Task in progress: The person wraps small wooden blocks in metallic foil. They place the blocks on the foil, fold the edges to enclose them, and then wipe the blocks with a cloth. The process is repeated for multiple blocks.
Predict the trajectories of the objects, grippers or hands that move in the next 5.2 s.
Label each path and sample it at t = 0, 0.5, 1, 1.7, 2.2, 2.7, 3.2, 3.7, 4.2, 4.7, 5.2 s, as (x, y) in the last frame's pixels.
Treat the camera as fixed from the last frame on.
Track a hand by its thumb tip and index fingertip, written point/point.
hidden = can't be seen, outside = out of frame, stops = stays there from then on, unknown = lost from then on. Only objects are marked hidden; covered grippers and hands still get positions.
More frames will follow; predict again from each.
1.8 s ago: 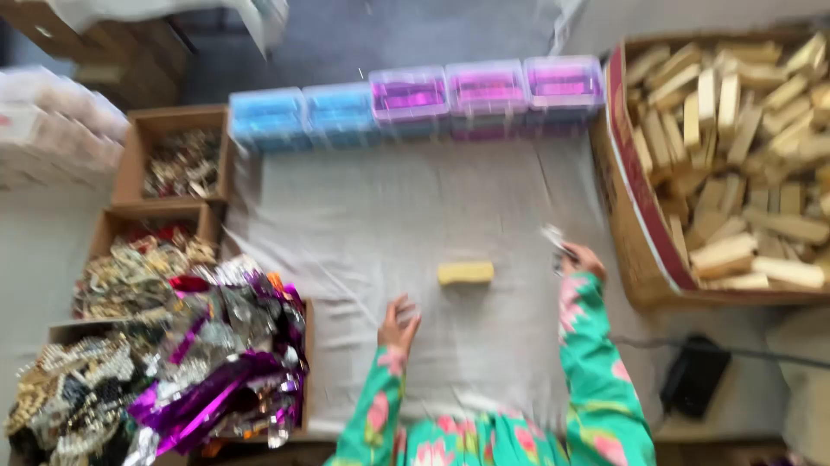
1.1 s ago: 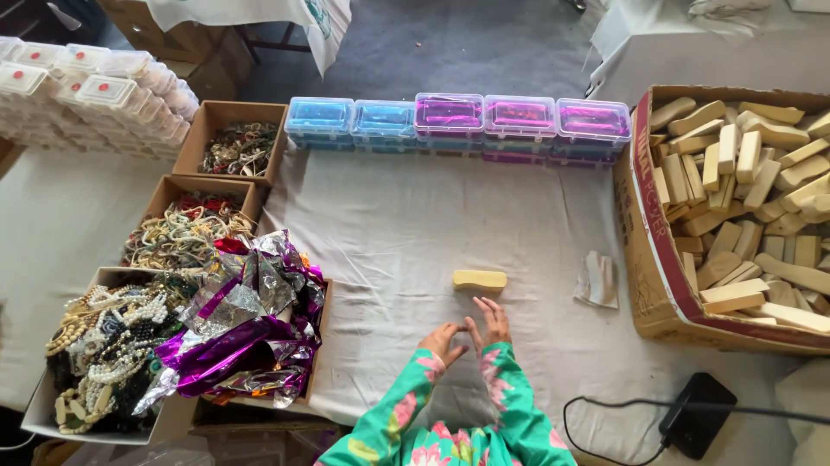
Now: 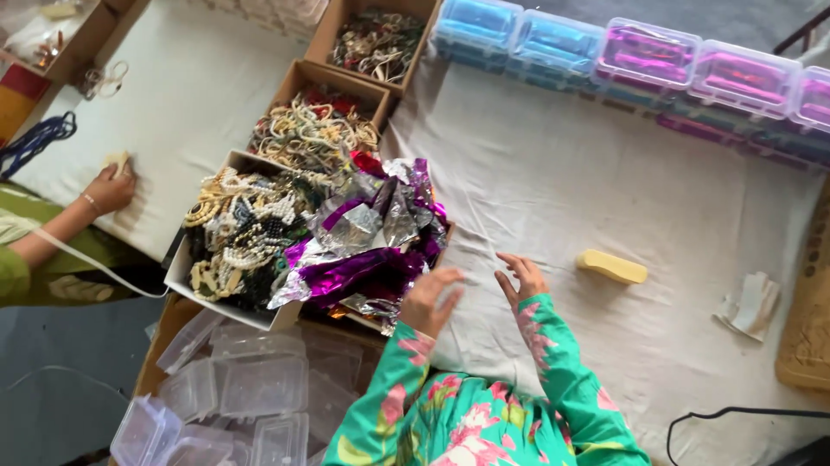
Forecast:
copper and silver foil sheet: hidden hidden hidden hidden hidden hidden hidden hidden (373, 204) (526, 269) (569, 280)
round white stone: hidden hidden (381, 247) (390, 253) (402, 247) (408, 227) (353, 241) (370, 237) (370, 237) (370, 237) hidden
bunch of purple and silver foil sheets: (367, 242) (366, 246) (364, 247) (371, 234) (371, 227) (365, 234) (373, 224) (365, 233) (358, 245) stops
left hand: (461, 291)/(460, 275) (395, 288)/(382, 273) (378, 295)/(371, 291) (347, 234)/(348, 225) (354, 240)/(348, 238) (407, 283)/(401, 273) (419, 286)/(412, 279) (433, 284)/(423, 278) (392, 236)/(401, 230) (524, 304)/(517, 292) (545, 298)/(537, 294)
right hand: (496, 274)/(499, 254) (455, 268)/(450, 249) (397, 261)/(382, 253) (399, 245)/(387, 231) (400, 271)/(404, 228) (399, 251)/(415, 212) (364, 228)/(355, 211) (430, 211)/(432, 191) (513, 270)/(510, 262) (569, 320)/(580, 278) (578, 312)/(604, 290)

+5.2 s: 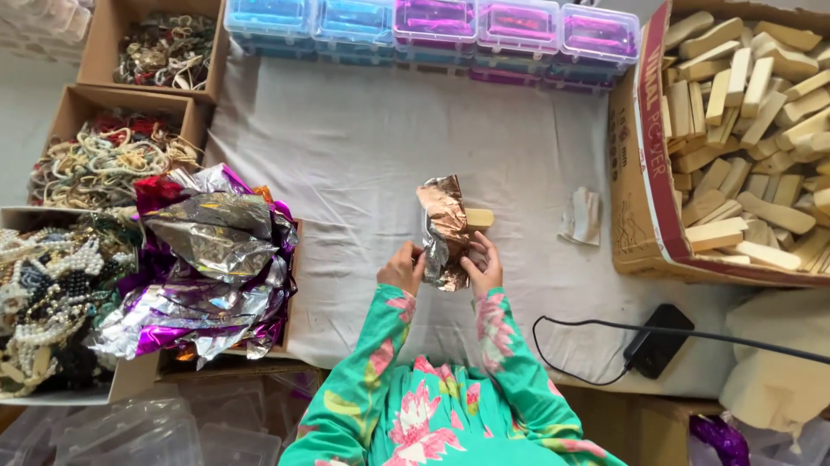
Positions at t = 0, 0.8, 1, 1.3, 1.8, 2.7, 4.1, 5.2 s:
pair of wooden blocks: (475, 219) (475, 219) (475, 219) (475, 219) (475, 219) (485, 247) (419, 233) (433, 228)
copper and silver foil sheet: (445, 233) (438, 224) (438, 222) (428, 215) (415, 213) (411, 201) (438, 208) (446, 206)
left hand: (427, 256)/(419, 255) (453, 278)/(445, 254) (466, 286)/(455, 258) (453, 262)/(443, 252) (438, 253)/(429, 252) (429, 253)/(434, 245) (416, 273)/(410, 256) (456, 297)/(453, 259)
right hand: (462, 259)/(478, 232) (467, 248)/(471, 230) (465, 247)/(469, 229) (460, 245)/(464, 226) (465, 234)/(462, 225) (487, 261)/(490, 239) (421, 247)/(422, 223) (430, 244)/(428, 209)

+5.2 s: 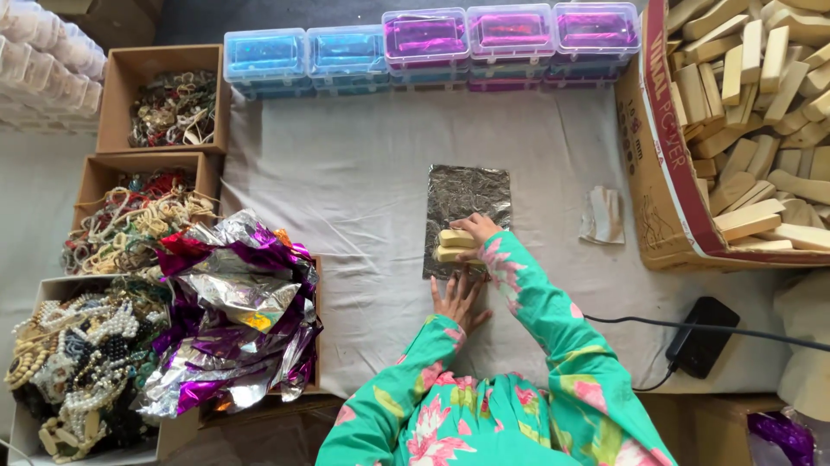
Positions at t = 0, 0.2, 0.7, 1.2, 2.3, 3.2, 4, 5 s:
left hand: (490, 312)/(482, 274) (490, 312)/(480, 274) (490, 310)/(481, 273) (480, 298)/(472, 274) (456, 271)/(441, 228) (439, 257)/(415, 233) (435, 256)/(415, 234) (438, 257)/(419, 240)
right hand: (457, 261)/(451, 226) (459, 266)/(454, 230) (460, 263)/(460, 230) (469, 264)/(461, 230) (494, 252)/(504, 223) (579, 157)/(594, 137) (589, 150)/(588, 139) (541, 186)/(529, 148)

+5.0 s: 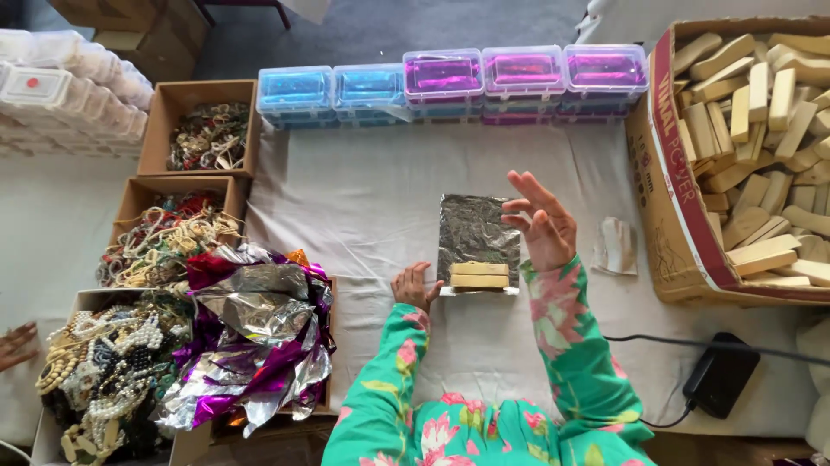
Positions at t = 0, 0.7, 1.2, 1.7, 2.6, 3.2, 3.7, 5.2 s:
left hand: (444, 279)/(426, 261) (445, 280)/(428, 264) (470, 298)/(470, 259) (464, 292)/(465, 271) (466, 276)/(458, 273) (473, 297)/(475, 274) (468, 291)/(471, 268) (466, 260)/(453, 235)
right hand: (540, 213)/(529, 176) (529, 283)/(532, 271) (491, 302)/(498, 258) (489, 289)/(491, 265) (486, 270)/(493, 267) (483, 272)/(491, 256) (483, 291)/(480, 268) (492, 280)/(481, 251)

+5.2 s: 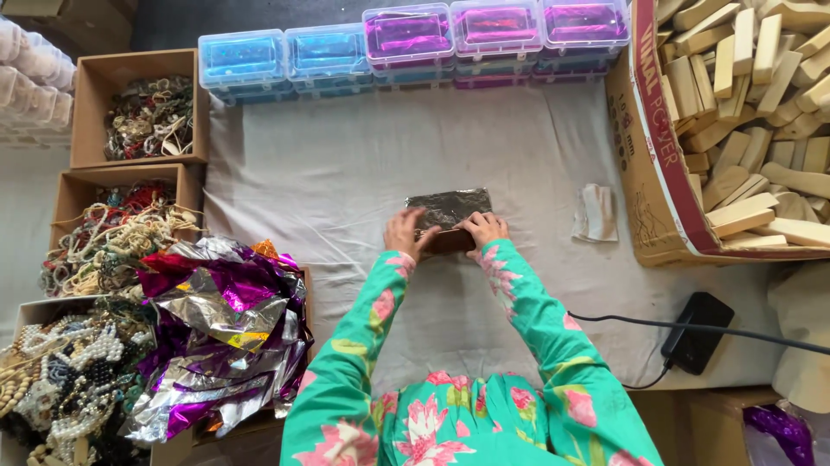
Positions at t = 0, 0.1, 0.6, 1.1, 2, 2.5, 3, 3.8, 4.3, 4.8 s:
copper and silver foil sheet: (449, 221) (448, 221) (451, 226) (455, 233) (447, 240) (450, 240) (453, 236) (455, 237) (466, 233) (397, 198)
left hand: (442, 237)/(428, 213) (427, 222)/(409, 200) (427, 219)/(417, 213) (436, 234)/(434, 209) (434, 239)/(437, 228) (447, 260)/(439, 244) (443, 240)/(445, 234) (447, 250)/(444, 228) (446, 247)/(444, 229) (386, 203)/(378, 201)
right hand: (470, 256)/(457, 227) (470, 256)/(456, 228) (469, 257)/(458, 226) (468, 256)/(459, 224) (468, 244)/(463, 232) (466, 246)/(463, 233) (465, 243)/(464, 229) (461, 231)/(462, 221) (503, 208)/(511, 195) (485, 235)/(494, 214)

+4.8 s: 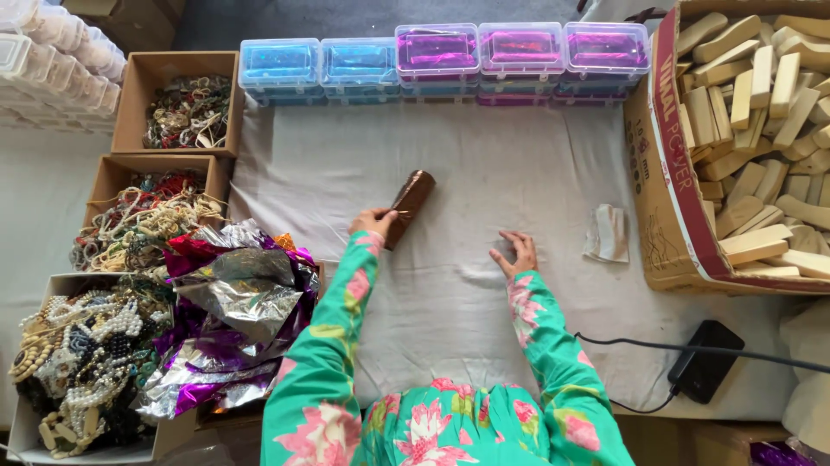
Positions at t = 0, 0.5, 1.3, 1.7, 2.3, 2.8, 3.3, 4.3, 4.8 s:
small white cloth: (607, 234) (607, 234) (603, 233) (567, 237) (464, 302) (463, 297) (459, 303) (463, 302) (464, 297)
copper and silver foil sheet: (407, 208) (383, 200) (377, 204) stops
wooden block: hidden hidden hidden hidden hidden hidden hidden (733, 192) (763, 230)
left hand: (396, 212)/(388, 209) (368, 202)/(361, 203) (461, 293)/(467, 283) (453, 285)/(458, 276) (464, 295)/(459, 290) (462, 296)/(454, 284) (459, 301)/(449, 291) (461, 300)/(452, 287) (459, 293)/(452, 286)
right hand: (490, 251)/(501, 231) (480, 259)/(494, 234) (559, 244)/(575, 233) (565, 248)/(571, 235) (516, 268)/(529, 249) (794, 193)/outside (691, 194)/(691, 196) (707, 188)/(744, 175) (818, 235)/(779, 218)

